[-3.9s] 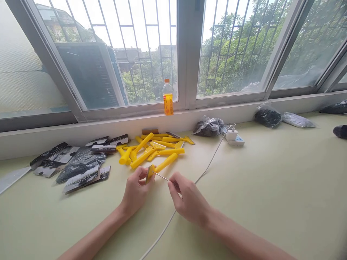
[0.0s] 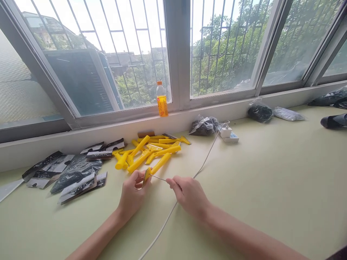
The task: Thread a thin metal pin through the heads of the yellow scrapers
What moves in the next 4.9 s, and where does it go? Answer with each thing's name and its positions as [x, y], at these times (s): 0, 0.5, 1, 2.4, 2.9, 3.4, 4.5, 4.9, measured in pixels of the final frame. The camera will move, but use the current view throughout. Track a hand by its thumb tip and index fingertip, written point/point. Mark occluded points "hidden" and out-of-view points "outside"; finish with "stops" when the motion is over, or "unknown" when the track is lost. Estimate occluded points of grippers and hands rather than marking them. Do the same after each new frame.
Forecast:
yellow scraper: [155, 169] [154, 169] [153, 170] [156, 171] [157, 171] [159, 173] stops
thin metal screwdriver: [169, 182] [168, 182] [168, 183] [167, 189] stops
left hand: [152, 179]/[146, 182] [152, 178]/[145, 181] [152, 178]/[144, 181] [152, 181]/[148, 185] [153, 182]/[147, 187] [154, 184]/[152, 186] stops
right hand: [170, 180]/[177, 193] [170, 182]/[176, 192] [169, 185]/[171, 190] [165, 188]/[172, 198] [167, 180]/[170, 194] [164, 189]/[170, 197] [164, 187]/[174, 196] [165, 186]/[166, 188]

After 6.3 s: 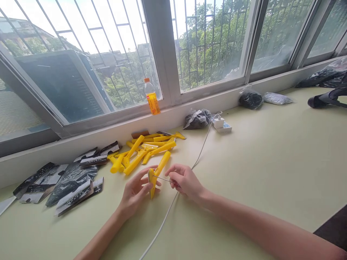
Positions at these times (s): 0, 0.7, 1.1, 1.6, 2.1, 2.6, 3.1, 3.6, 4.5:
yellow scraper: [158, 170] [144, 164] [146, 163] [149, 163] [151, 164] [149, 163] [144, 166] [150, 171] [151, 178]
thin metal screwdriver: [172, 181] [171, 175] [173, 174] [176, 173] [176, 174] [174, 173] [174, 171] [169, 168] [168, 177]
left hand: [153, 183]/[157, 169] [154, 183]/[155, 172] [152, 182]/[157, 172] [153, 182]/[159, 173] [154, 184]/[161, 172] [153, 182]/[157, 170] [155, 182]/[154, 170] [158, 186]/[158, 174] [161, 190]/[162, 181]
right hand: [170, 176]/[167, 177] [167, 172]/[180, 180] [170, 172]/[183, 179] [172, 171]/[184, 179] [172, 172]/[183, 178] [171, 174]/[182, 182] [172, 172]/[181, 180] [163, 183]/[163, 172] [163, 188]/[176, 188]

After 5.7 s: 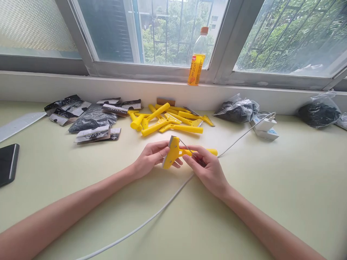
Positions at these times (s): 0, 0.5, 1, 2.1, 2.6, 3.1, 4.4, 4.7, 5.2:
yellow scraper: [183, 152] [182, 151] [179, 149] [174, 142] stops
thin metal screwdriver: [194, 154] [192, 150] [192, 156] [188, 159] [187, 156] [188, 159] [188, 159] [190, 156] [193, 153]
left hand: [172, 149]/[182, 146] [177, 155]/[181, 149] [175, 150]/[173, 143] [171, 152]/[168, 150] [171, 152]/[168, 150] [170, 152]/[168, 148] [170, 151]/[165, 148] [169, 151]/[165, 147] [169, 152]/[169, 144]
right hand: [186, 157]/[182, 149] [193, 152]/[186, 148] [191, 157]/[185, 153] [187, 155]/[188, 168] [193, 160]/[182, 156] [188, 155]/[187, 169] [189, 154]/[196, 173] [187, 155]/[191, 164] [191, 153]/[192, 158]

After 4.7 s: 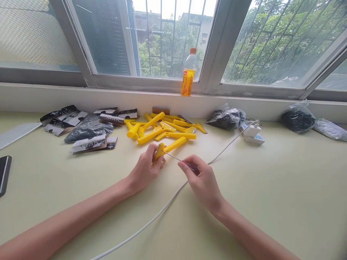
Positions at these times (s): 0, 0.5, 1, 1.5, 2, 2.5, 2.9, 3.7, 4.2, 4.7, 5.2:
right hand: [181, 162]/[185, 170] [184, 160]/[185, 164] [183, 161]/[181, 166] [182, 161]/[184, 166] [182, 162]/[181, 168] [184, 161]/[181, 162] [180, 164]/[184, 169] [181, 162]/[185, 171] [181, 162]/[186, 170] [183, 161]/[186, 169] [187, 158]/[190, 166]

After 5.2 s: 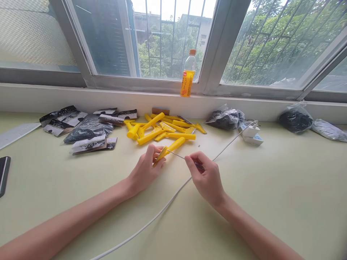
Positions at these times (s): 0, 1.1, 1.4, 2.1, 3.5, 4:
thin metal screwdriver: [189, 160] [186, 159] [187, 159] [189, 156] [181, 159] [182, 157]
left hand: [166, 159]/[160, 155] [167, 167]/[169, 165] [167, 166]/[171, 167] [165, 164]/[169, 168] [170, 162]/[173, 158] [172, 165]/[173, 158]
right hand: [187, 158]/[190, 166] [185, 158]/[183, 160] [183, 159]/[183, 159] [186, 156]/[185, 158] [177, 160]/[178, 168] [177, 160]/[172, 157]

